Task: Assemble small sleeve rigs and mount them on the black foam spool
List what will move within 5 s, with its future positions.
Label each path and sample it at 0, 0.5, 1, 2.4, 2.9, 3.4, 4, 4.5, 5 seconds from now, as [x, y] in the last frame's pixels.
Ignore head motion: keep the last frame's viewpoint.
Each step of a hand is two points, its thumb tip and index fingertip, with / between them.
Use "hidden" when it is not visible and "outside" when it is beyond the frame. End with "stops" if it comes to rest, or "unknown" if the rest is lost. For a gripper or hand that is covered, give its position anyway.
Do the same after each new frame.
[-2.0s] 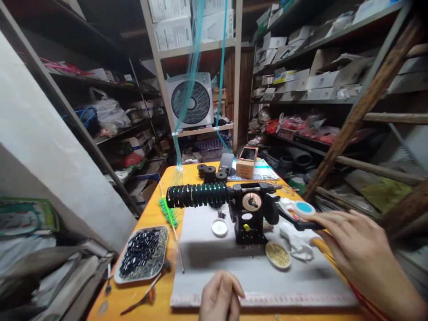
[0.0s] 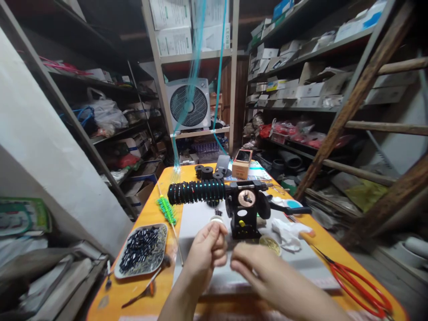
left hand: [222, 220]/[226, 231] [218, 210]/[220, 226] [219, 207]/[223, 217] unknown
right hand: [229, 251]/[236, 266] [195, 187]/[199, 184] unknown

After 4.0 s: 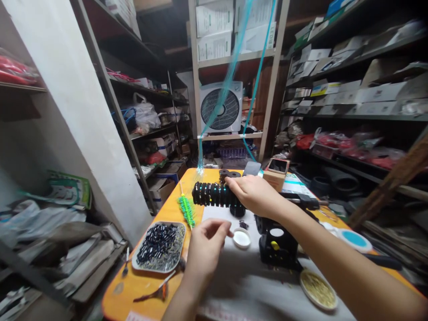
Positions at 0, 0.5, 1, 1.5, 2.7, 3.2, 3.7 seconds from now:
orange rubber stopper bundle on wires: [163, 292] [163, 292] [163, 292] [163, 292] hidden hidden [172, 244]
black ribbed foam spool: [217, 194] [221, 194] [226, 196] stops
left hand: [231, 224]/[231, 232] [189, 319]/outside outside [152, 297]/[158, 292] unknown
right hand: [226, 183]/[235, 194] [225, 183]/[235, 197] [224, 220]/[204, 212] [214, 284]/[202, 294] [223, 270]/[216, 276] [224, 281]/[213, 266] [315, 222]/[318, 206]

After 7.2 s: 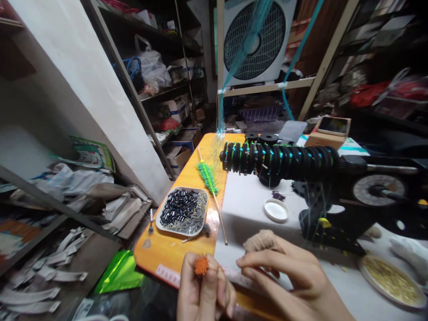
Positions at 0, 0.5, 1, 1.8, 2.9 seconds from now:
orange rubber stopper bundle on wires: hidden hidden [152, 267] [243, 264] [243, 264]
grey rubber stopper bundle: [151, 229] [151, 229] [151, 229] [148, 230] [239, 264]
right hand: [250, 265]/[240, 273] [248, 275]/[236, 276] [255, 272]/[249, 283] [252, 272]/[240, 278] [252, 261]/[245, 270]

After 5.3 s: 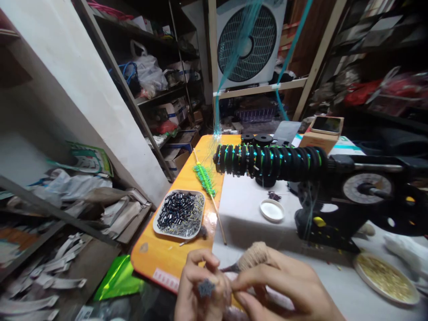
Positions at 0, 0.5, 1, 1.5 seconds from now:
grey rubber stopper bundle: hidden [150, 237] [170, 243] [194, 250]

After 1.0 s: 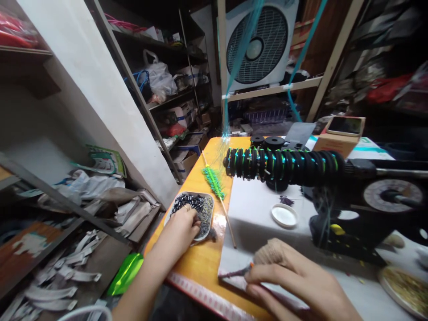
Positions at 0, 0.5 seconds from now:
grey rubber stopper bundle: [181, 243] [204, 251]
left hand: [195, 221]/[198, 227] [229, 248]/[225, 242]

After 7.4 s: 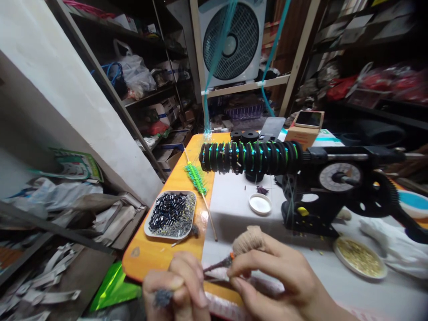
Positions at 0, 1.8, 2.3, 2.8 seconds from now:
orange rubber stopper bundle on wires: [231, 258] hidden hidden [201, 259]
grey rubber stopper bundle: [163, 298] hidden hidden [186, 281]
right hand: [240, 273]/[229, 284] [237, 266]/[230, 278] [233, 272]/[222, 278] [243, 265]/[231, 274]

